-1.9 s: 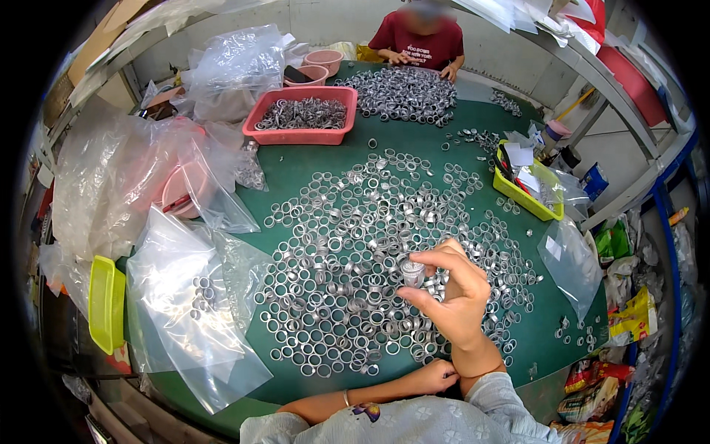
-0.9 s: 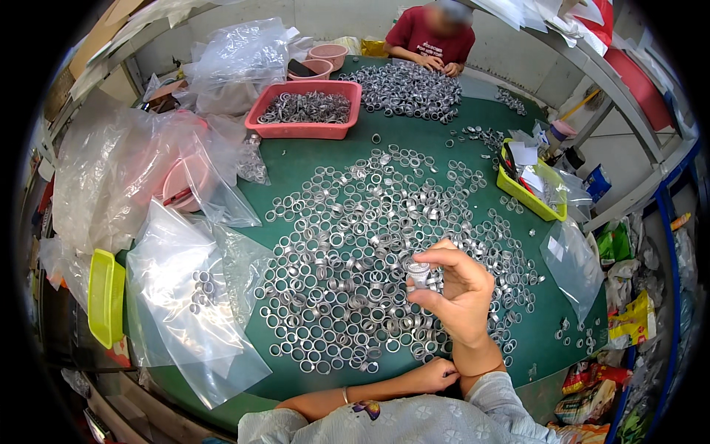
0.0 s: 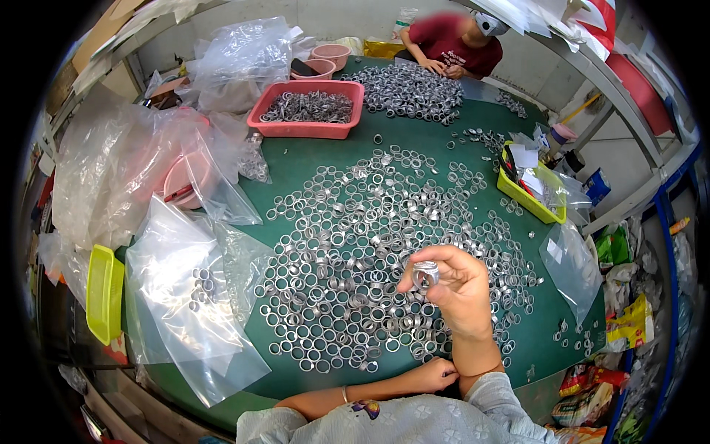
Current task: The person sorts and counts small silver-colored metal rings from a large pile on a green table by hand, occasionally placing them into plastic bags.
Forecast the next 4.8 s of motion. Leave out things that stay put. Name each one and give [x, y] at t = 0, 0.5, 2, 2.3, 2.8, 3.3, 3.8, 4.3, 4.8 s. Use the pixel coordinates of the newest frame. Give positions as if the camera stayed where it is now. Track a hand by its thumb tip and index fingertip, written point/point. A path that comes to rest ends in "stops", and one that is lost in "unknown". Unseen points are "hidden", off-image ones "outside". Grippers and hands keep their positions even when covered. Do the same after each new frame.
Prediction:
silver metal ring: [425, 274] [430, 276] [429, 290] [421, 288] [421, 286] [420, 286] [416, 247] [453, 195] [437, 147]
right hand: [419, 296]/[412, 255] [443, 291]/[413, 257] [415, 314]/[411, 266] [403, 311]/[401, 260] [404, 309]/[401, 262] [405, 308]/[400, 262] [407, 266]/[405, 234] [449, 204]/[452, 197] [430, 154]/[438, 152]

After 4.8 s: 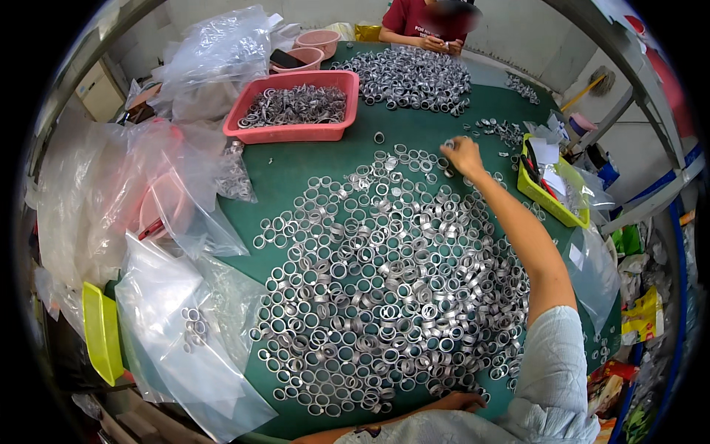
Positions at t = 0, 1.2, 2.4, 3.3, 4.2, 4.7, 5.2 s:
silver metal ring: [449, 144] [421, 120] hidden hidden hidden hidden hidden
silver metal ring: hidden hidden hidden hidden [435, 365] [419, 428] outside
left hand: [478, 408]/[486, 406] [478, 410]/[487, 404] [438, 431]/[446, 427] [392, 436]/[399, 430] [398, 437]/[409, 429] [409, 433]/[417, 413] outside/[421, 443]
right hand: [440, 151]/[449, 148] [446, 181]/[448, 173] outside [400, 404]/[402, 380] [433, 374]/[430, 370] [424, 436]/[421, 426] outside

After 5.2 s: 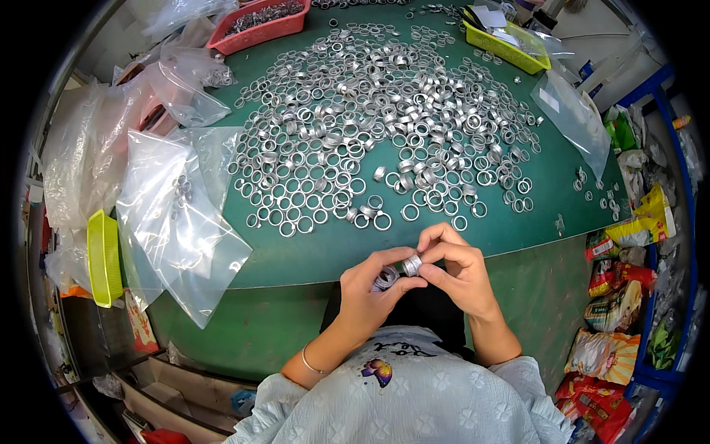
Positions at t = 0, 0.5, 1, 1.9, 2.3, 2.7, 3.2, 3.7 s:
silver metal ring: [412, 264] [451, 256] [420, 258] hidden hidden hidden hidden hidden
handful of silver metal rings: [385, 279] [355, 265] [391, 279] [314, 260] [297, 291] [278, 322] [205, 374] hidden
left hand: [418, 276]/[407, 244] [368, 254]/[374, 236] [385, 260]/[404, 245] [289, 244]/[310, 224] [258, 286]/[278, 251] [247, 321]/[258, 288] [187, 378]/[189, 361] outside
right hand: [419, 271]/[419, 264] [451, 264]/[450, 264] [420, 274]/[422, 264] [386, 273]/[382, 261] [357, 291]/[348, 286] [317, 298]/[306, 293] [279, 300]/[275, 301] [300, 324]/[297, 320]

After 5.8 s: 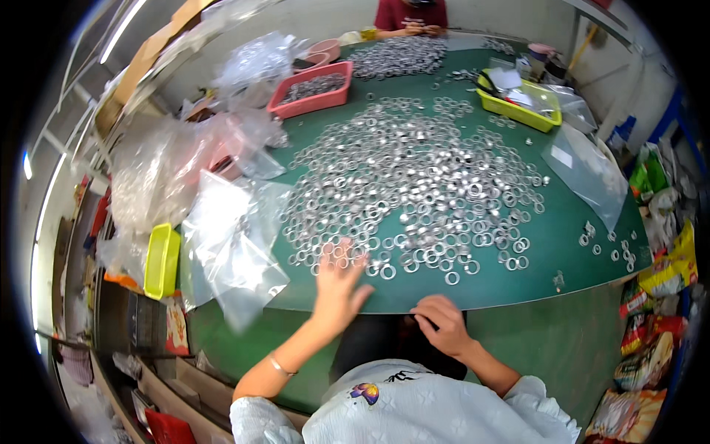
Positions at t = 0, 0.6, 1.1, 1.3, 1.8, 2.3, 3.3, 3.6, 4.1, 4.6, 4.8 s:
silver metal ring: hidden hidden hidden [425, 171] [406, 276] [400, 279] hidden hidden hidden hidden hidden
left hand: [368, 289]/[368, 258] [391, 267]/[387, 244] [370, 263]/[382, 239] [369, 275]/[373, 250] [409, 297]/[401, 264] [394, 284]/[400, 270] [296, 290]/[297, 274] [264, 309]/[259, 298] [257, 304]/[252, 299] [238, 266]/[233, 269] [223, 264]/[219, 268]
right hand: [418, 318]/[415, 311] [437, 279]/[434, 246] [444, 190]/[438, 176] [420, 173]/[421, 168] [416, 268]/[407, 276] [403, 291]/[400, 284] [379, 268]/[375, 254] [355, 280]/[347, 268] [316, 299]/[310, 289] [283, 280]/[273, 273] [280, 277]/[274, 274]

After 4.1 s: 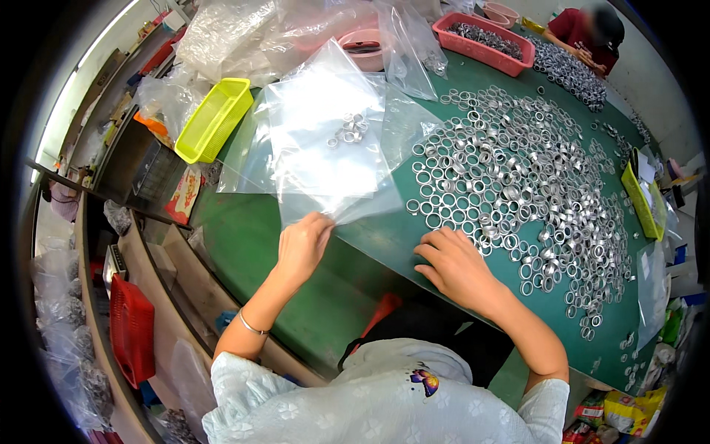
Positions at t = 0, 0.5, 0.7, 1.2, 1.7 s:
clear plastic bag: [331, 142] [338, 151] [338, 155] [343, 156] [350, 166]
small bunch of silver metal rings: [351, 130] [356, 136] [354, 139] [351, 148] [388, 222]
left hand: [331, 232]/[329, 224] [350, 179]/[340, 179] [335, 167]/[328, 170] [389, 207]/[385, 205] [382, 180]/[378, 177]
right hand: [423, 269]/[422, 254] [390, 224]/[382, 209] [387, 219]/[380, 210] [354, 168]/[355, 166] [399, 189]/[387, 194]

